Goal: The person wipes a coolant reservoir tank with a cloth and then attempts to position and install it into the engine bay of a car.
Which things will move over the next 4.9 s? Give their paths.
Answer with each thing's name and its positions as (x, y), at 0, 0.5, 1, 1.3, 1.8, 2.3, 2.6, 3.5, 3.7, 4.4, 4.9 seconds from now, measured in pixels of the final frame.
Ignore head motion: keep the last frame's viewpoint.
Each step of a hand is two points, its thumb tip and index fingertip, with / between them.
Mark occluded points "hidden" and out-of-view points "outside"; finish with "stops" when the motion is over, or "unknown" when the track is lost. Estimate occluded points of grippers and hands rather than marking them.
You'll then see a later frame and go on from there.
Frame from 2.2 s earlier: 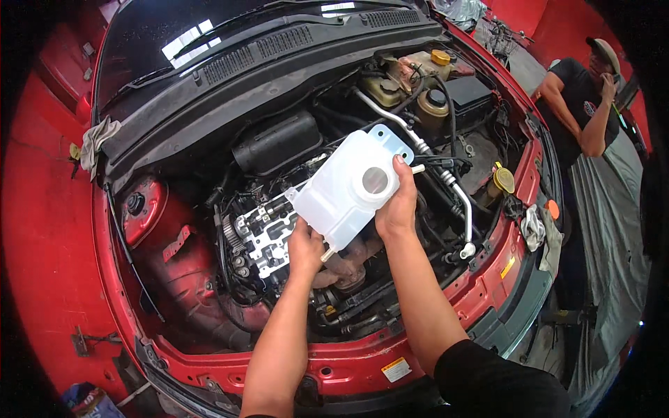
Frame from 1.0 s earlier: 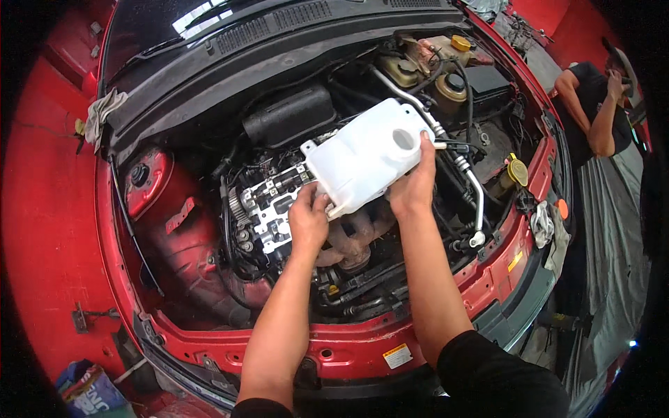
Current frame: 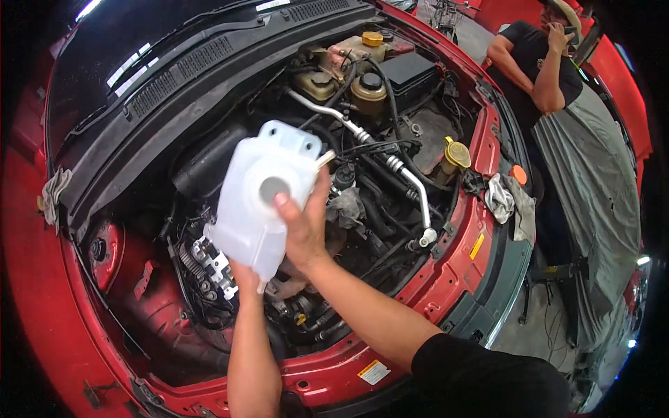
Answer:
white plastic coolant reservoir tank: (261, 199) (276, 191) (277, 214) (267, 215) (270, 204) (274, 193) (277, 187) (280, 189) (274, 191) (272, 192) (249, 196)
left hand: (257, 237)/(244, 226) (271, 242)/(261, 235) (239, 224)/(229, 215) (220, 224)/(213, 222) (229, 227)/(220, 221) (245, 231)/(232, 226) (253, 238)/(241, 229) (263, 237)/(252, 236) (261, 241)/(248, 235) (256, 250)/(244, 232) (243, 244)/(241, 234)
right hand: (276, 200)/(314, 158) (289, 170)/(325, 155) (288, 174)/(243, 163) (297, 158)/(253, 150) (285, 186)/(223, 195) (303, 165)/(271, 165) (307, 164)/(317, 172) (317, 163)/(299, 150) (307, 166)/(302, 153) (293, 168)/(302, 156) (248, 201)/(292, 159)

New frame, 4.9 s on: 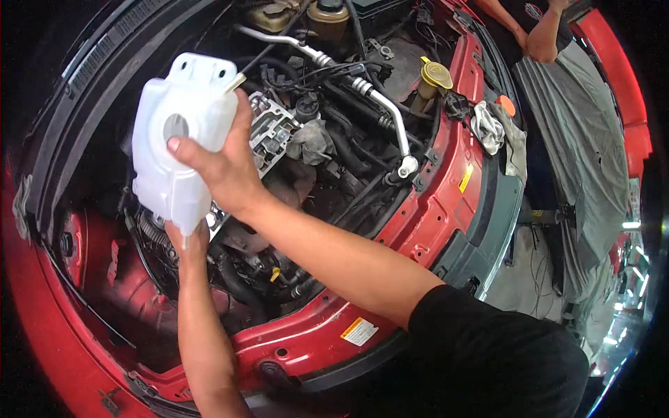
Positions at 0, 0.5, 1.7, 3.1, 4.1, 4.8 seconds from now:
white plastic coolant reservoir tank: (182, 141) (199, 135) (226, 129) (225, 129) (224, 128) (214, 118)
left hand: (197, 200)/(195, 190) (205, 204)/(201, 193) (205, 199)/(203, 206) (193, 193)/(200, 201) stops
right hand: (176, 144)/(233, 91) (192, 124)/(242, 95) (235, 102)/(276, 95) (226, 107)/(276, 101) (226, 108)/(276, 98) (217, 105)/(271, 89)

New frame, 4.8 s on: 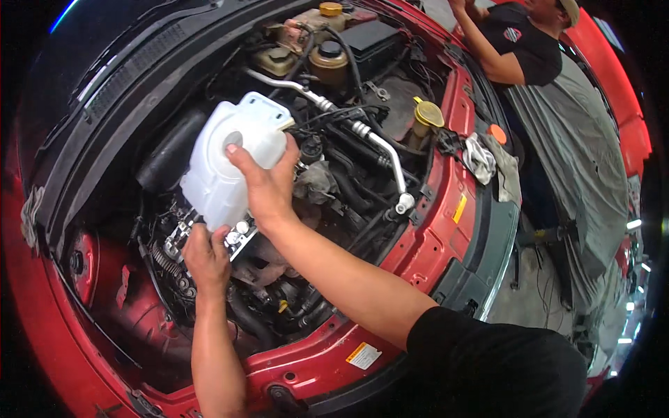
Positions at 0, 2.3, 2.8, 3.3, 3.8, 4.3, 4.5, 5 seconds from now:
white plastic coolant reservoir tank: (230, 160) (239, 152) (244, 151) (275, 140) (317, 121) (316, 122) (318, 128) (320, 130)
left hand: (220, 225)/(211, 236) (237, 222)/(217, 209) (231, 222)/(219, 215) (240, 224)/(224, 210) (246, 225)/(231, 210) (248, 229)/(235, 214) (250, 231)/(235, 219) (258, 235)/(237, 215)
right hand: (234, 149)/(280, 134) (252, 147)/(292, 121) (249, 144)/(293, 129) (298, 115)/(321, 123) (365, 95)/(343, 94) (363, 95)/(342, 93) (353, 101)/(351, 101) (344, 102)/(348, 102)

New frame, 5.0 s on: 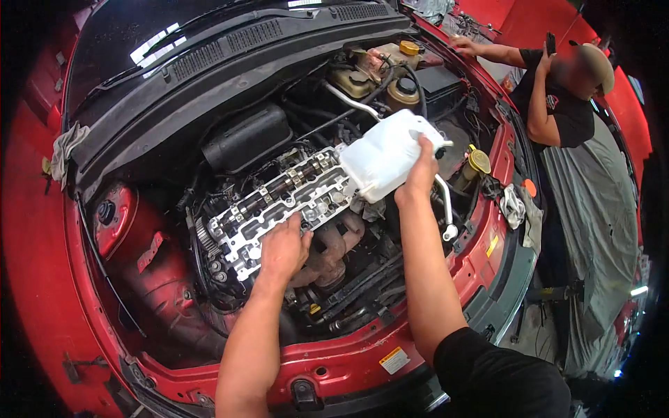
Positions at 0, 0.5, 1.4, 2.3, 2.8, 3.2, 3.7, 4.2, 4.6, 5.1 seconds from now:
white plastic coolant reservoir tank: (389, 155) (327, 175) (325, 171) (355, 158) (355, 149) (332, 154) (357, 142) (375, 140) (386, 134) (405, 119)
left hand: (311, 236)/(294, 214) (321, 236)/(278, 200) (323, 263)/(320, 255) (324, 262)/(322, 237) (298, 283)/(289, 262) (274, 343)/(266, 336) (277, 347)/(271, 339) stops
right hand: (417, 136)/(415, 136) (354, 146)/(355, 151) (332, 166)/(338, 156) (372, 148)/(360, 144) (379, 145)/(367, 144) (349, 148)/(350, 147) (366, 146)/(379, 155) (381, 144)/(395, 154) (386, 144)/(407, 149) (398, 149)/(431, 139)

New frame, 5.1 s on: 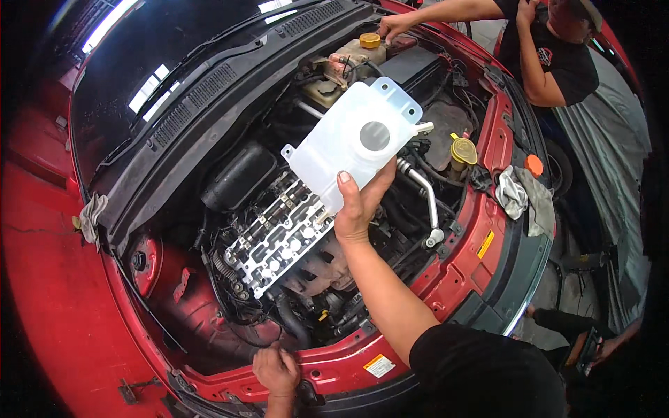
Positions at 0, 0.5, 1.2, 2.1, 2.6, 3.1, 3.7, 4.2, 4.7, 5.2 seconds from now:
white plastic coolant reservoir tank: (351, 139) (313, 153) (284, 170) (288, 192) (292, 172) (331, 148) (333, 153) (336, 152) (341, 148) (351, 158)
left hand: (283, 352)/(279, 347) (285, 352)/(281, 348) (286, 351)/(281, 344) (287, 348)/(282, 342) (288, 349)/(282, 343) (286, 349)/(281, 343) (282, 348)/(279, 348) (282, 350)/(278, 344) (310, 318)/(304, 317) (380, 304)/(377, 296)
right hand: (342, 178)/(391, 147) (371, 167)/(327, 146) (285, 210)/(325, 156) (355, 191)/(302, 173) (353, 179)/(304, 161) (343, 170)/(347, 143) (342, 168)/(355, 149) (342, 167)/(355, 146) (345, 161)/(370, 148) (351, 166)/(381, 154)

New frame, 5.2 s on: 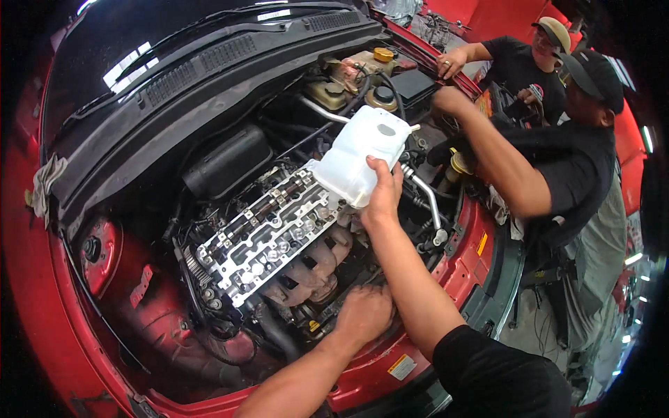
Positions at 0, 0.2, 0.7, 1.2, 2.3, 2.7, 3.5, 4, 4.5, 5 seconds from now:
white plastic coolant reservoir tank: (362, 155) (361, 150) (349, 172) (357, 167) (362, 160) (360, 158) (366, 159) (374, 162) stops
left hand: (384, 305)/(380, 298) (390, 303)/(384, 292) (376, 299)/(369, 290) (382, 300)/(372, 287) (383, 297)/(379, 291) stops
right hand: (370, 160)/(386, 157) (371, 158)/(386, 148) (363, 174)/(366, 166) (365, 169)/(376, 163) (395, 156)/(373, 138) (398, 156)/(371, 137) (391, 158)/(377, 144) (396, 159)/(387, 149) (392, 159)/(388, 149) (390, 160)/(386, 152)

